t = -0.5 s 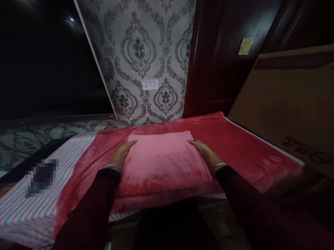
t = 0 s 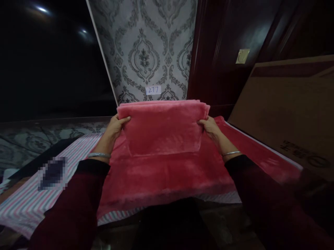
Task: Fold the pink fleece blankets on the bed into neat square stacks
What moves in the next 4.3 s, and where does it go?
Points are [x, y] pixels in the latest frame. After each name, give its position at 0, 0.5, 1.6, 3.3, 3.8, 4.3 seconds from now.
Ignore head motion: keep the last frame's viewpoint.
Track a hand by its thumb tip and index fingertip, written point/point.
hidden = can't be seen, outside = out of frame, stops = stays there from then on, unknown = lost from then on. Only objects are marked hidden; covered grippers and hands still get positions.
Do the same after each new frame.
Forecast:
folded pink fleece blanket: [163, 127] [168, 152] [174, 166] [235, 168] hidden hidden
left hand: [132, 119]/[128, 115] [132, 157]/[127, 152] [134, 181]/[130, 163] [221, 126]/[211, 126] outside outside
right hand: [197, 122]/[197, 119] [205, 149]/[204, 149] [219, 165]/[215, 159] [321, 192]/[307, 175] unknown

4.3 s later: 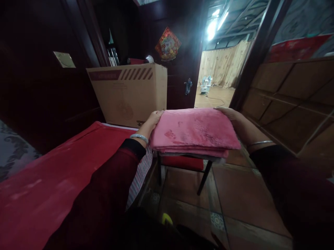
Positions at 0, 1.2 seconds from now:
left hand: [167, 111]/[164, 114] [151, 127]/[150, 123]
right hand: [213, 110]/[212, 114] [203, 125]/[197, 117]

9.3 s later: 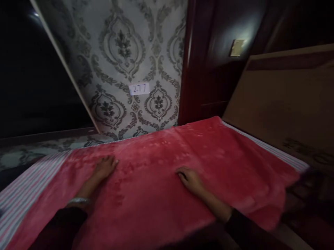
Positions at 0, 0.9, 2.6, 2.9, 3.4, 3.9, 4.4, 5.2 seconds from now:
large coral-red fleece blanket: [164, 177] [159, 173] [167, 177] [165, 174] [176, 172] [179, 166] [175, 164] [176, 162]
left hand: [118, 161]/[116, 156] [145, 167]/[144, 159] [144, 170]/[144, 162] [144, 170]/[143, 162] [165, 160]/[164, 151] [173, 153]/[171, 144] [175, 153]/[173, 144] [176, 153]/[173, 145]
right hand: [180, 174]/[174, 175] [275, 156]/[272, 151] [293, 153]/[294, 151] [237, 149]/[233, 142] [217, 139]/[216, 134] [208, 125]/[208, 122] [211, 120]/[211, 117] unknown

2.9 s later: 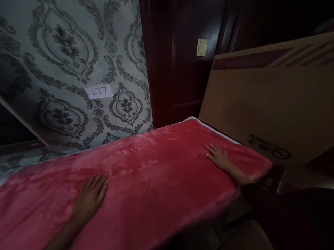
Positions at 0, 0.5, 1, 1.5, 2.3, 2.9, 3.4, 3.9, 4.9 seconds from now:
large coral-red fleece blanket: [138, 184] [151, 180] [156, 173] [152, 171] [153, 169] [153, 183] stops
left hand: [105, 186]/[107, 176] [131, 171]/[133, 160] [144, 161]/[143, 152] [145, 162]/[144, 152] [146, 161]/[144, 152] [150, 163]/[147, 153] [113, 177]/[112, 167] [22, 223]/[22, 212] [16, 203]/[12, 197]
right hand: [207, 152]/[205, 145] [190, 142]/[190, 136] [184, 127]/[185, 125] [188, 122]/[188, 119] unknown

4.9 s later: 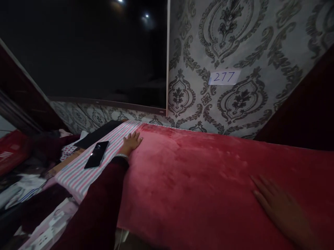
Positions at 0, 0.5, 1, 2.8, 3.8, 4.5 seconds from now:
large coral-red fleece blanket: [227, 187] [222, 191] [225, 191] [231, 201] [257, 222] [257, 222]
left hand: [143, 138]/[140, 133] [126, 143]/[123, 144] [126, 141]/[124, 141] [111, 163]/[114, 159] [145, 182]/[144, 167] [134, 185]/[131, 170]

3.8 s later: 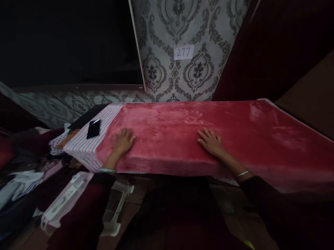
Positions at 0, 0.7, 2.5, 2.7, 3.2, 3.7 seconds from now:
left hand: [135, 137]/[133, 131] [128, 142]/[124, 135] [141, 138]/[137, 131] [170, 134]/[169, 126] [171, 135]/[172, 128] [170, 134]/[170, 128]
right hand: [198, 138]/[197, 132] [193, 142]/[192, 135] [191, 139]/[191, 132] [183, 138]/[181, 130] [275, 144]/[279, 141] [234, 131]/[234, 124]

